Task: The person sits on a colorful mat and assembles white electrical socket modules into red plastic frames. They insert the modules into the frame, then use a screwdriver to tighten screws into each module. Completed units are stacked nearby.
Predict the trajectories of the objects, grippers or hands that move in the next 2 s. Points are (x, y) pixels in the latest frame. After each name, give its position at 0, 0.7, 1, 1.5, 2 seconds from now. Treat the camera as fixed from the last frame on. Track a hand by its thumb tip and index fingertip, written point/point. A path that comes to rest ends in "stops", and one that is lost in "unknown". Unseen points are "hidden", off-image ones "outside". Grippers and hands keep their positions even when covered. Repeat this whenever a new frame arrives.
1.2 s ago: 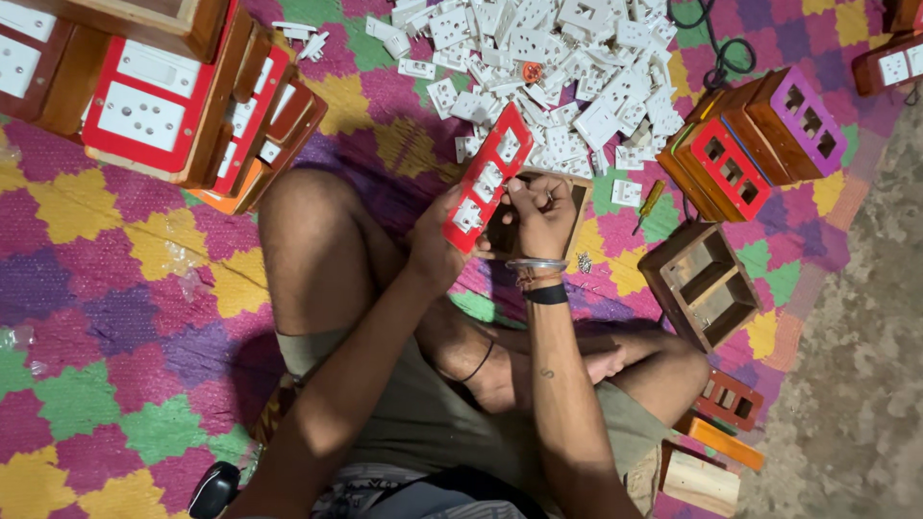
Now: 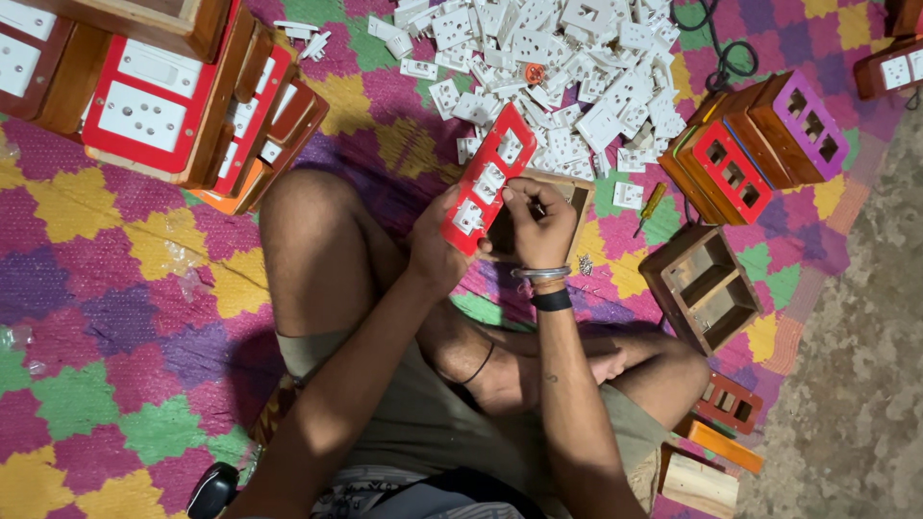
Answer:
right hand: (510, 192)/(515, 185) (524, 193)/(517, 190) (521, 189)/(516, 188) (513, 184)/(519, 192) (518, 175)/(526, 193)

